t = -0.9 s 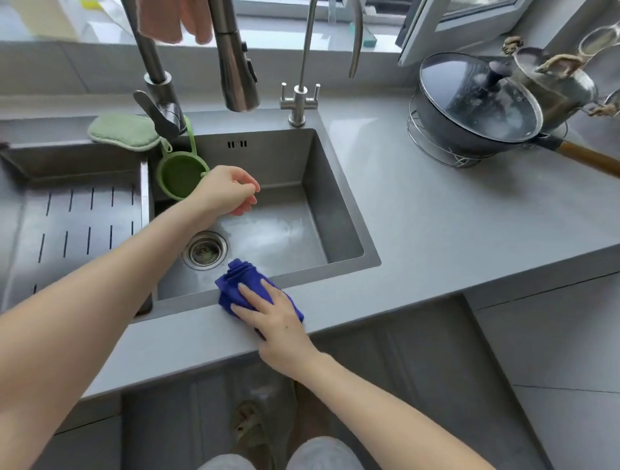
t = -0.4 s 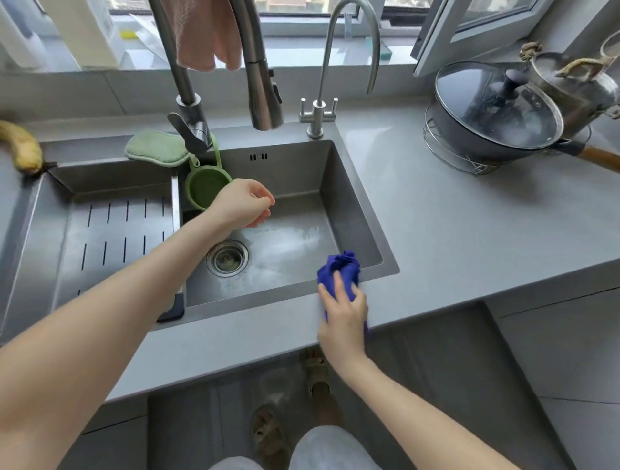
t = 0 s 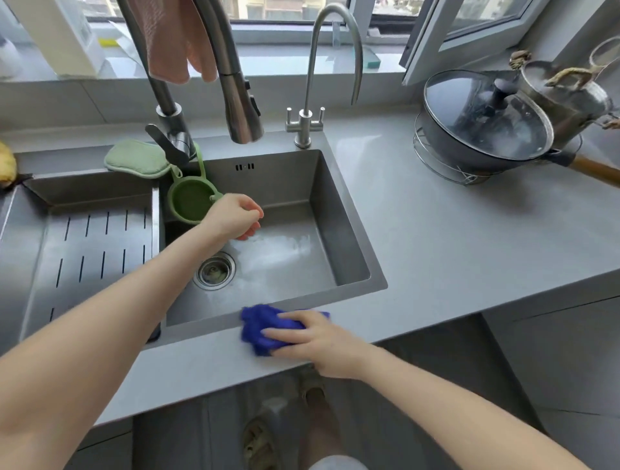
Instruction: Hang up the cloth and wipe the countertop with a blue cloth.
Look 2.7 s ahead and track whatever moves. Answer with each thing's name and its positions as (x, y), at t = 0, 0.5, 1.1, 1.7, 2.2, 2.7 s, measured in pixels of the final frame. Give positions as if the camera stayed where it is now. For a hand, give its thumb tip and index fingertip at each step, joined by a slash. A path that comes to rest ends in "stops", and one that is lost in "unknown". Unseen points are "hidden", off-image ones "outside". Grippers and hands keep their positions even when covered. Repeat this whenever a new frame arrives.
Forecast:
blue cloth: (269, 328) (286, 148) (292, 152) (363, 224) (406, 162) (368, 178)
left hand: (255, 210)/(263, 215) (237, 172)/(247, 174) (237, 174)/(245, 173) (286, 203)/(296, 204) (327, 181)/(339, 184) (309, 154)/(321, 157)
right hand: (308, 345)/(274, 343) (308, 173)/(290, 162) (298, 165)/(290, 169) (378, 254)/(359, 240) (417, 184)/(417, 149) (372, 184)/(374, 173)

